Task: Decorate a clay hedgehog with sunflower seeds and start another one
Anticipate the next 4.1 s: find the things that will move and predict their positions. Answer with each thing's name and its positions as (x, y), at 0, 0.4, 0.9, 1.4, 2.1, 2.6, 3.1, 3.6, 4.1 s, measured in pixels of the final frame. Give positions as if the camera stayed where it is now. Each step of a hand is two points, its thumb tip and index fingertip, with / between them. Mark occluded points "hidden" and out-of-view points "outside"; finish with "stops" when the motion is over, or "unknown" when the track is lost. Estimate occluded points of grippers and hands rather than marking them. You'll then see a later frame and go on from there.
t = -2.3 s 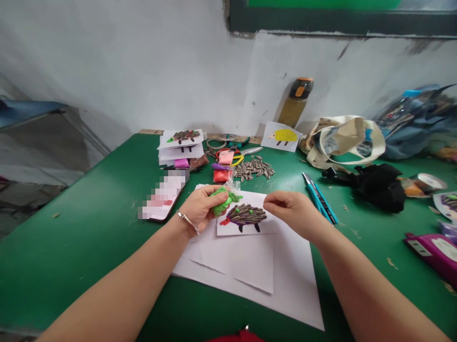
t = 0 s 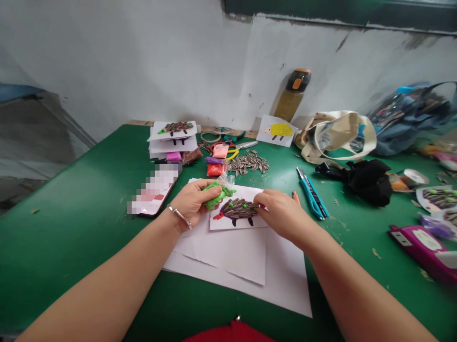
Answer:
bag of green clay: (218, 194) (217, 194) (216, 195) (214, 191) (204, 185) (206, 186) (219, 197) (220, 200) (222, 202)
left hand: (227, 188)/(223, 185) (227, 188)/(223, 186) (228, 189)/(224, 186) (221, 180)/(219, 184) (209, 171)/(208, 176) (212, 174)/(211, 177) (225, 189)/(224, 188) (227, 190)/(226, 188) (231, 194)/(229, 193)
right hand: (264, 207)/(259, 213) (266, 209)/(259, 217) (266, 209)/(259, 218) (263, 202)/(258, 211) (227, 178)/(235, 187) (236, 180)/(233, 188) (230, 201)/(228, 192) (232, 201)/(227, 198) (236, 203)/(239, 207)

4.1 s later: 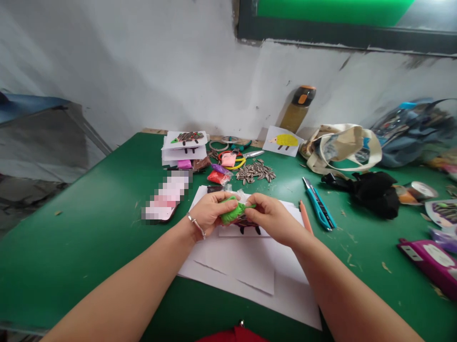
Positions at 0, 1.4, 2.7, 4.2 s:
bag of green clay: (233, 210) (222, 196) stops
small green clay ball: (249, 205) (260, 191) hidden hidden
left hand: (243, 202)/(240, 201) (230, 188)/(224, 190) stops
right hand: (246, 211)/(249, 214) (262, 195)/(261, 189) (261, 193)/(260, 191) (264, 192)/(265, 201)

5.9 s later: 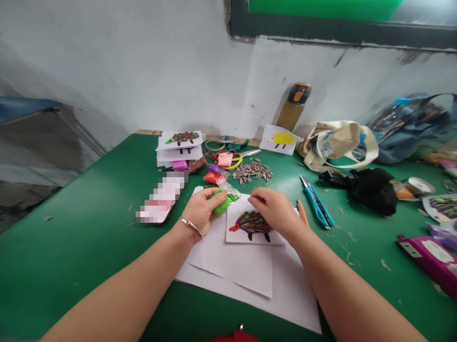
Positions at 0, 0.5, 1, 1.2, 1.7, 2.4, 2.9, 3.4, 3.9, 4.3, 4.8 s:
right hand: (252, 198)/(251, 204) (244, 204)/(241, 210) (245, 204)/(241, 209) (246, 201)/(246, 207) (243, 203)/(244, 210) (256, 207)/(242, 212) (255, 208)/(242, 214) (253, 208)/(242, 213) (253, 208)/(248, 216) (253, 208)/(242, 213) (243, 199)/(240, 197)

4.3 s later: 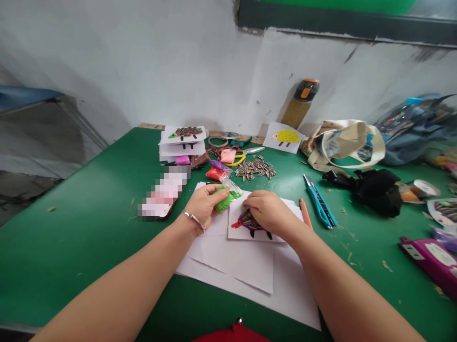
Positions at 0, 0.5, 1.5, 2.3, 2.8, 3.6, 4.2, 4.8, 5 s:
bag of green clay: (226, 197) (229, 196) (252, 189) (239, 175) stops
left hand: (235, 189)/(230, 190) (237, 192)/(234, 190) (222, 188)/(222, 180) (225, 194)/(230, 191) (232, 205)/(234, 199) (231, 205)/(233, 199) (231, 207)/(232, 199) (223, 198)/(224, 192) (221, 196)/(221, 194)
right hand: (255, 205)/(243, 210) (246, 196)/(242, 194) (265, 181)/(263, 190) (276, 195)/(270, 194) (274, 206)/(269, 202) (273, 205)/(269, 204) (276, 208)/(270, 207) (275, 208)/(271, 207) (277, 208)/(274, 211)

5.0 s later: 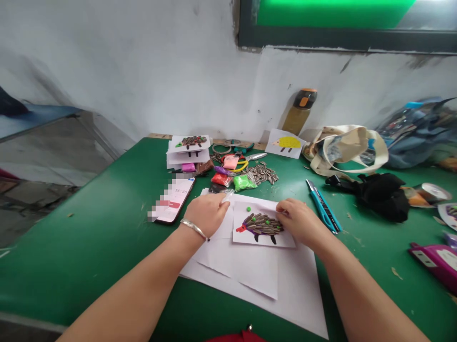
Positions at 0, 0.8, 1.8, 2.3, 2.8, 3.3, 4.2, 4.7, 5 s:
card with red-headed seed hedgehog: (263, 223) (264, 213) (253, 213) (249, 215) (251, 217) (249, 216) (247, 217) (249, 210) (248, 211)
small green clay ball: (248, 209) (251, 196) (238, 196) (234, 199) (233, 201) (233, 200) (231, 201) (235, 193) (234, 194)
left hand: (225, 201)/(226, 200) (245, 205)/(235, 214) (240, 196)/(239, 202) (238, 201)/(237, 200) (238, 195)/(235, 201) (237, 194)/(235, 201) (237, 195)/(236, 200) (237, 193)/(239, 204) (237, 193)/(239, 203)
right hand: (281, 213)/(278, 216) (281, 202)/(285, 203) (275, 200)/(270, 210) (271, 203)/(262, 211) (270, 204)/(263, 213) (269, 204)/(264, 215) (268, 205)/(266, 217) (271, 202)/(268, 211) (270, 203)/(270, 213)

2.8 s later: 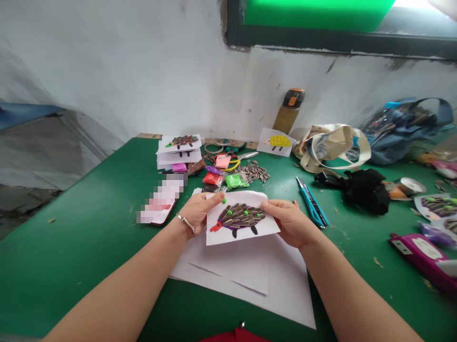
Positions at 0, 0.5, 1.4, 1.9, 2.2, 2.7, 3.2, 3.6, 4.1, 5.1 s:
card with red-headed seed hedgehog: (241, 216) (240, 215) (238, 216) (240, 209) (239, 210) (239, 202) (213, 172) (182, 132) (179, 138) (180, 136)
small green clay ball: (224, 200) (224, 200) (222, 201) (226, 193) (225, 194) (225, 186) (197, 161) (168, 121) hidden hidden
left hand: (228, 194)/(226, 200) (228, 193)/(226, 200) (228, 194)/(227, 200) (227, 192)/(230, 204) (227, 192)/(230, 202) (228, 191)/(233, 199) (197, 166)/(201, 169) (171, 123)/(172, 128) (161, 123)/(160, 126) (236, 243)/(239, 218)
right hand: (260, 202)/(254, 211) (259, 203)/(254, 214) (258, 204)/(256, 215) (261, 200)/(258, 209) (260, 201)/(260, 211) (264, 194)/(258, 201) (265, 193)/(258, 200) (265, 192)/(257, 198) (262, 194)/(254, 200) (246, 235)/(237, 227)

